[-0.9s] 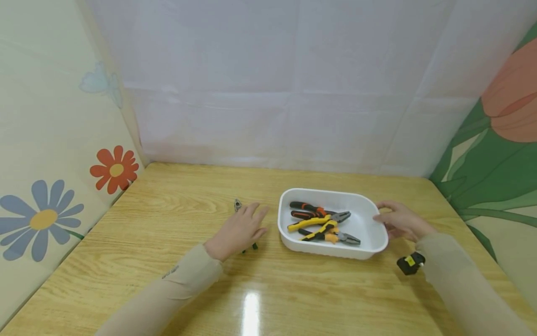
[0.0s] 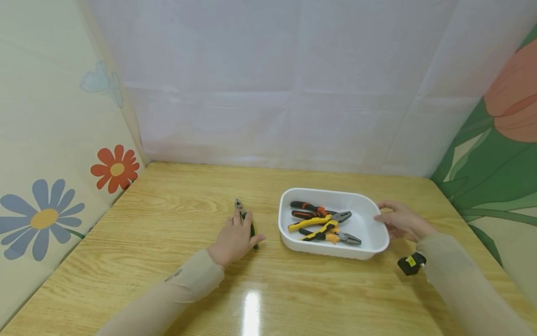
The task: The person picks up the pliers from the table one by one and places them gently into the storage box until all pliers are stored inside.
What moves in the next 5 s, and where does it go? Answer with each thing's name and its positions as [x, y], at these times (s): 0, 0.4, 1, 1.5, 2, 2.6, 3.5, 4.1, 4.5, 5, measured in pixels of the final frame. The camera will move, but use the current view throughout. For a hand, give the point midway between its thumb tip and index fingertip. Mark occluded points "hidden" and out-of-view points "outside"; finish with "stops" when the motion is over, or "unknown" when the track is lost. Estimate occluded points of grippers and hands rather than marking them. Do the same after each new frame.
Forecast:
green-handled pliers: [243, 220] [243, 220] [241, 217] [242, 215] [245, 215] [243, 212] [240, 210] [245, 206] [248, 202] [250, 200]
left hand: [260, 226] [260, 225] [257, 228] [252, 226] [252, 225] [252, 225] [246, 223] [250, 219] [253, 213] [254, 212]

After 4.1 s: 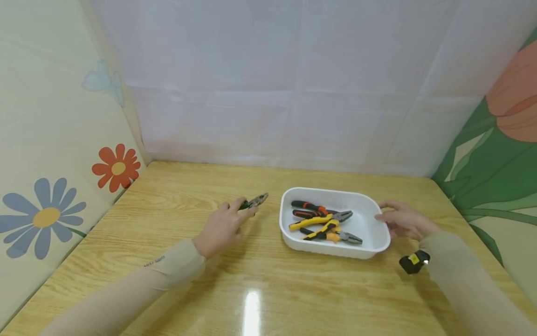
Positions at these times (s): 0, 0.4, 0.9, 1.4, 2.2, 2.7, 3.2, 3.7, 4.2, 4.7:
green-handled pliers: [246, 205] [249, 201] [251, 199] [259, 197] [274, 197] [280, 198] [290, 199] [300, 202] [309, 205] [319, 211]
left hand: [251, 219] [254, 212] [255, 212] [262, 208] [277, 208] [282, 209] [292, 214] [301, 215] [316, 224] [322, 227]

